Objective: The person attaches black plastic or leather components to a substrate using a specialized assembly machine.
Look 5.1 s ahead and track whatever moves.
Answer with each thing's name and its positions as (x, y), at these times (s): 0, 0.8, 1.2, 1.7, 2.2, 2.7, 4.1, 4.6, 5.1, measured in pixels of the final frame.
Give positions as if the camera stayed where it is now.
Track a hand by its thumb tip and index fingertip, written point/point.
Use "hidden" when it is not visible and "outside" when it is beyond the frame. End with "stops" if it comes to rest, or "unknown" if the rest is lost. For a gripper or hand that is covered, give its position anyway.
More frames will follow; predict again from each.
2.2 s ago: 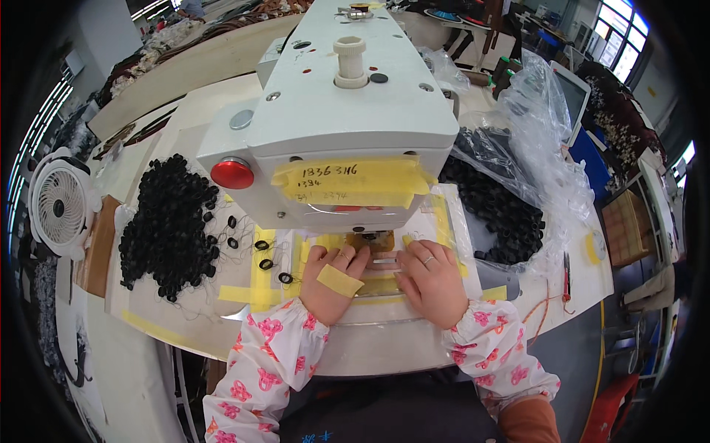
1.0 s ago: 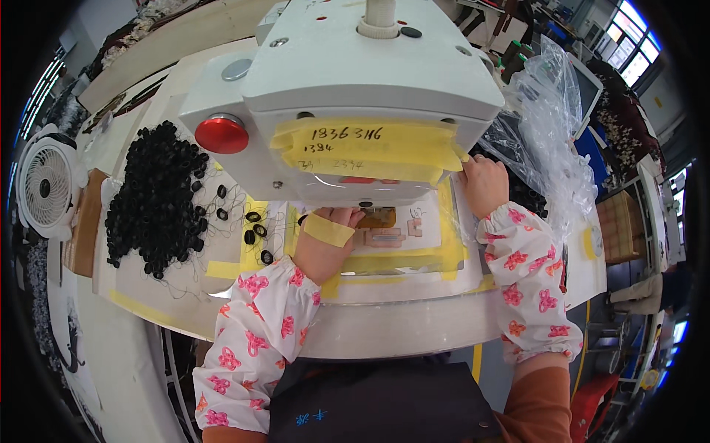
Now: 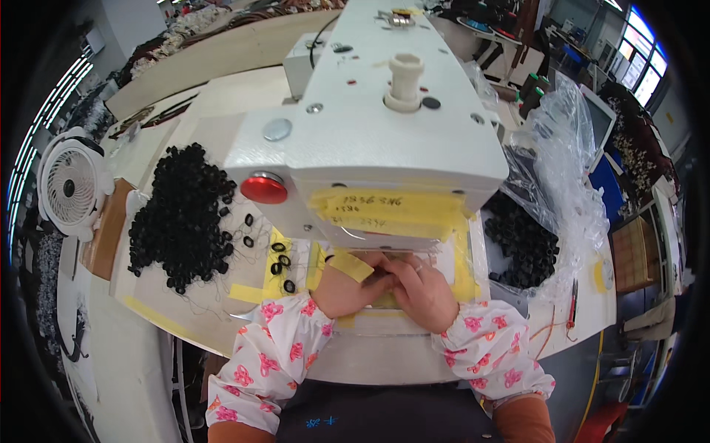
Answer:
small black loop: (379, 271) (390, 267) (389, 256) hidden hidden hidden (396, 266) (390, 265) hidden
left hand: (389, 278)/(389, 267) (390, 275)/(386, 269) (384, 262)/(385, 250) (373, 255)/(375, 250) (371, 251)/(374, 249) (359, 264)/(370, 250) (372, 300)/(375, 292) (381, 268)/(387, 259) (375, 261)/(379, 250)
right hand: (397, 282)/(389, 264) (398, 281)/(398, 275) (399, 262)/(402, 254) (403, 282)/(399, 262) (400, 290)/(395, 267) (400, 294)/(397, 271) (386, 268)/(388, 261) (398, 270)/(397, 267) (403, 278)/(406, 267)

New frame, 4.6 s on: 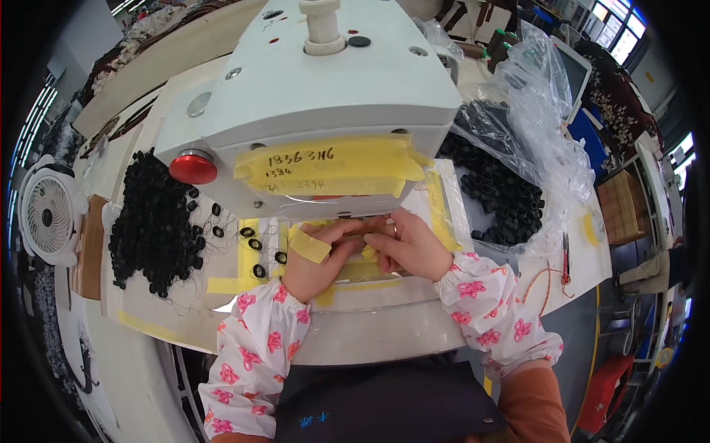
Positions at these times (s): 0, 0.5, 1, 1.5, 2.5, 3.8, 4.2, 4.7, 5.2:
small black loop: hidden hidden hidden hidden hidden (449, 186) (405, 212) (344, 247) (364, 232)
left hand: (352, 239)/(358, 228) (346, 232)/(348, 219) (343, 236)/(345, 224) (347, 233)/(345, 221) (344, 233)/(343, 220) (335, 232)/(335, 214) (331, 243)/(340, 232) (351, 252)/(358, 236) (360, 244)/(357, 231)
right hand: (370, 238)/(369, 235) (377, 246)/(378, 234) (378, 262)/(370, 239) (382, 264)/(376, 245) (364, 276)/(370, 250) (450, 195)/(453, 191) (384, 239)/(384, 223) (365, 265)/(352, 240) (373, 243)/(370, 228)

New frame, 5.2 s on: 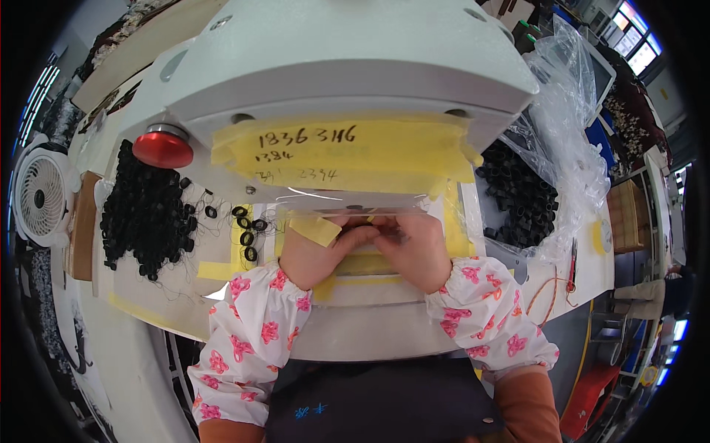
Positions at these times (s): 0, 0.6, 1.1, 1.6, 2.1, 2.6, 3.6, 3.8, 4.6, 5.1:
left hand: (364, 233)/(361, 219) (354, 212)/(358, 202) (350, 216)/(348, 204) (342, 216)/(342, 203) (337, 224)/(332, 209) (344, 209)/(344, 199) (340, 231)/(345, 231) (358, 227)/(364, 212) (346, 219)/(350, 205) (352, 217)/(346, 202)
right hand: (378, 234)/(376, 217) (387, 223)/(384, 211) (384, 249)/(376, 223) (383, 253)/(378, 228) (377, 256)/(372, 231) (379, 247)/(374, 222) (341, 286)/(337, 276) (376, 229)/(376, 210) (380, 255)/(371, 232) (381, 258)/(381, 239)

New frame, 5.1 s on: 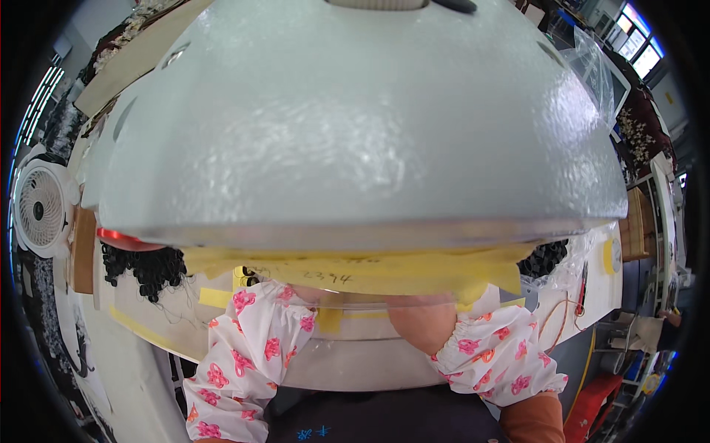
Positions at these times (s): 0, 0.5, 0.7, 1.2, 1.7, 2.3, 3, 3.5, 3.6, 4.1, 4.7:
left hand: (359, 241)/(353, 224) (351, 239)/(352, 228) (348, 236)/(350, 224) (347, 247)/(339, 231) (366, 259)/(357, 262) (335, 247)/(332, 238) (364, 259)/(369, 252) (367, 275)/(373, 261) (362, 268)/(367, 250) (359, 249)/(362, 233) (351, 246)/(358, 234)
right hand: (389, 287)/(389, 267) (368, 304)/(380, 272) (367, 307)/(379, 274) (364, 307)/(376, 265) (407, 259)/(410, 236) (456, 213)/(461, 207) (392, 260)/(387, 235) (376, 281)/(367, 261) (378, 280)/(370, 261) (386, 247)/(385, 234) (392, 278)/(384, 251)

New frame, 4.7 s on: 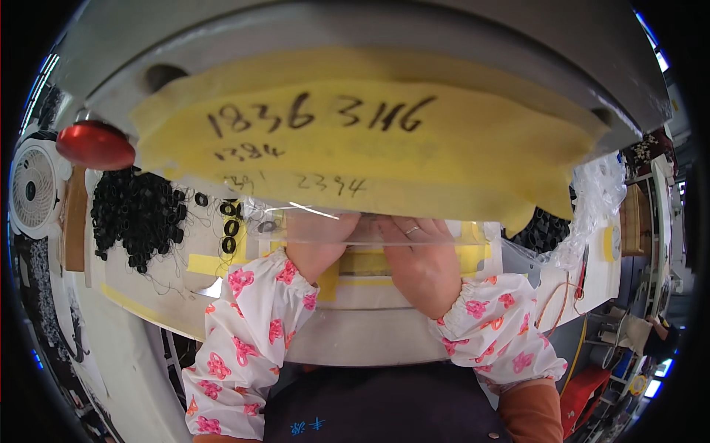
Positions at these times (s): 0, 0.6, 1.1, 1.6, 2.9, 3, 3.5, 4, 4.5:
left hand: (349, 210)/(356, 198) (354, 207)/(352, 186) (343, 202)/(343, 189) (347, 203)/(350, 188) (359, 227)/(364, 212) (354, 225)/(358, 207) (343, 207)/(347, 193) (352, 208)/(353, 195) unknown
right hand: (391, 246)/(385, 217) (390, 253)/(386, 221) (383, 251)/(379, 218) (388, 242)/(383, 215) (378, 220)/(378, 212) (385, 221)/(391, 210) (396, 255)/(386, 229) (390, 259)/(385, 244) (386, 256)/(387, 239)

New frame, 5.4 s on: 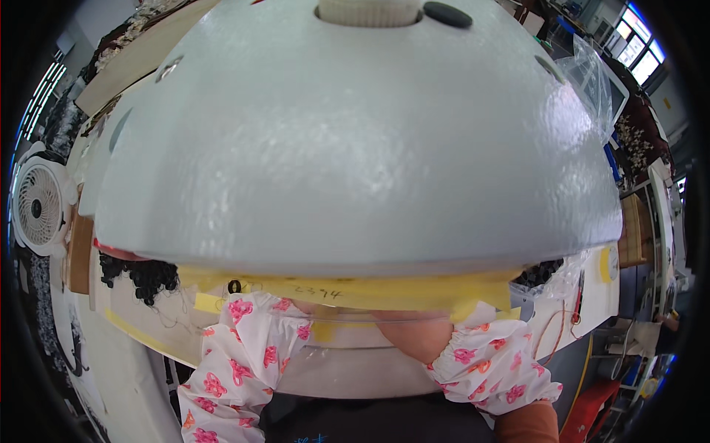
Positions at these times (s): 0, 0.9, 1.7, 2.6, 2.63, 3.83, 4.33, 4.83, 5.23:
left hand: (348, 248)/(352, 230) (283, 259)/(278, 248) (350, 257)/(351, 249) (364, 280)/(368, 257) (363, 280)/(368, 258) (361, 260)/(364, 245) (347, 256)/(354, 246) (351, 245)/(351, 237) (346, 248)/(350, 234)
right hand: (374, 300)/(382, 280) (511, 219)/(519, 215) (512, 221)/(516, 213) (379, 285)/(371, 261) (380, 286)/(372, 262) (384, 253)/(384, 239) (390, 284)/(384, 258) (386, 291)/(380, 261) (386, 293)/(381, 265)

